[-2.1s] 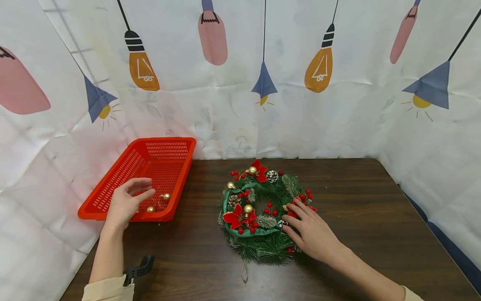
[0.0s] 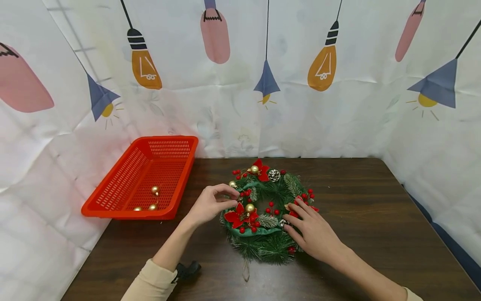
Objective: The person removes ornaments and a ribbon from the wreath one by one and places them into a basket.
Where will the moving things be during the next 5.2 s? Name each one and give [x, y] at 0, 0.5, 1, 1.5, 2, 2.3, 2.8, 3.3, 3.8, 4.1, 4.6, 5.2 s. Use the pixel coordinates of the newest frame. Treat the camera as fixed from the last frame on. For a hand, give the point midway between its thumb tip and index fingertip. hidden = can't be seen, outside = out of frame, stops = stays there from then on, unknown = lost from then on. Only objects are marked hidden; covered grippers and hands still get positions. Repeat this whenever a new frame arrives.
gold ball ornament: [250, 207] [250, 207] [250, 208] [247, 210] [245, 207] [246, 206] [253, 207] [259, 212] [264, 214] [267, 214] [262, 201] [249, 190]
left hand: [231, 201] [244, 208] [245, 211] [243, 212] [240, 210] [241, 209] [248, 211] [254, 216] [260, 218] [262, 217] [257, 204] [244, 192]

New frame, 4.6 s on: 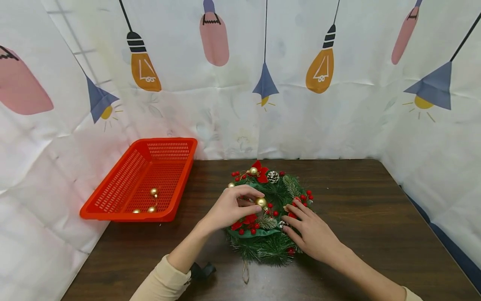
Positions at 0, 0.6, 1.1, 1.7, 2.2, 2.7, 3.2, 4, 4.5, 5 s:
gold ball ornament: [261, 202] [248, 191] [232, 183] [210, 175] [197, 172] [183, 172] [164, 173] [150, 179] [149, 183] [163, 207]
left hand: [256, 205] [243, 193] [226, 185] [202, 176] [188, 172] [173, 172] [156, 173] [141, 179] [138, 182] [147, 181]

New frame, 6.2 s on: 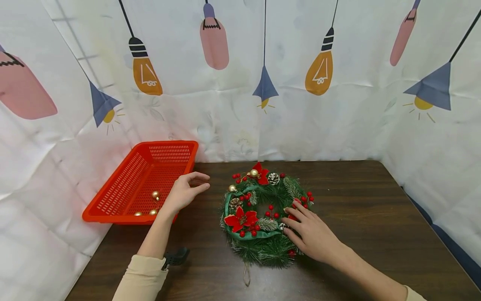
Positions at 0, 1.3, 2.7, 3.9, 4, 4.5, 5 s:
gold ball ornament: [232, 188] [232, 189] [235, 189] [240, 184] [238, 182] [228, 176] [217, 174]
left hand: [201, 183] [226, 188] [228, 191] [234, 186] [232, 184] [221, 177] [210, 175]

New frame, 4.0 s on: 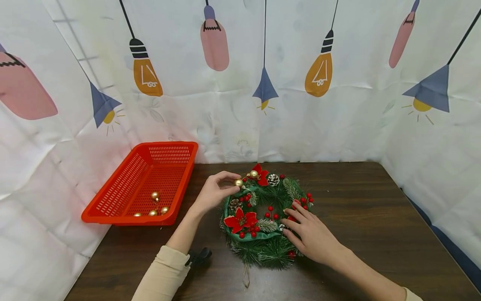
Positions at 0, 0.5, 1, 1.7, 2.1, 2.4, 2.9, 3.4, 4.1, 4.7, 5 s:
gold ball ornament: [238, 183] [228, 176] [217, 175] [198, 175] [185, 175] [176, 176] [164, 179] [159, 184] hidden hidden hidden
left hand: [232, 185] [220, 178] [209, 176] [189, 175] [175, 175] [166, 176] [154, 179] [150, 183] [151, 188] [160, 182] [171, 178]

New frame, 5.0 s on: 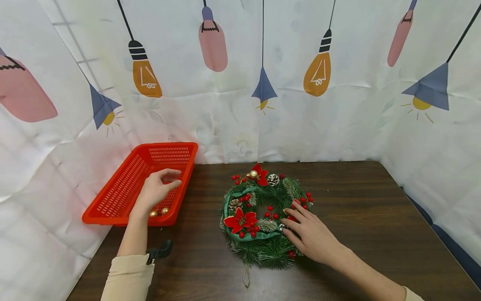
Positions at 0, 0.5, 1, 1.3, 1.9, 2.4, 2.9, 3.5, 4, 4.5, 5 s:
gold ball ornament: [253, 174] [253, 174] [253, 174] [253, 174] [253, 174] [254, 173] [254, 174] [251, 170] [245, 168] [240, 168] [235, 168]
left hand: [170, 178] [193, 172] [211, 169] [221, 169] [238, 171] [247, 174] [247, 175] [245, 171] [239, 168] [234, 168] [228, 169]

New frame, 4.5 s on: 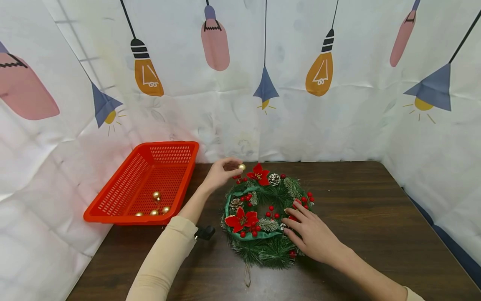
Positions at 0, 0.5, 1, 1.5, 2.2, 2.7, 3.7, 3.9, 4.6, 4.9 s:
gold ball ornament: [241, 167] [236, 168] [229, 168] [218, 168] [203, 167] [191, 166] [171, 172] [169, 174] [166, 180] [173, 191]
left hand: [235, 168] [229, 168] [221, 169] [211, 169] [195, 167] [182, 166] [160, 171] [159, 173] [157, 180] [157, 181]

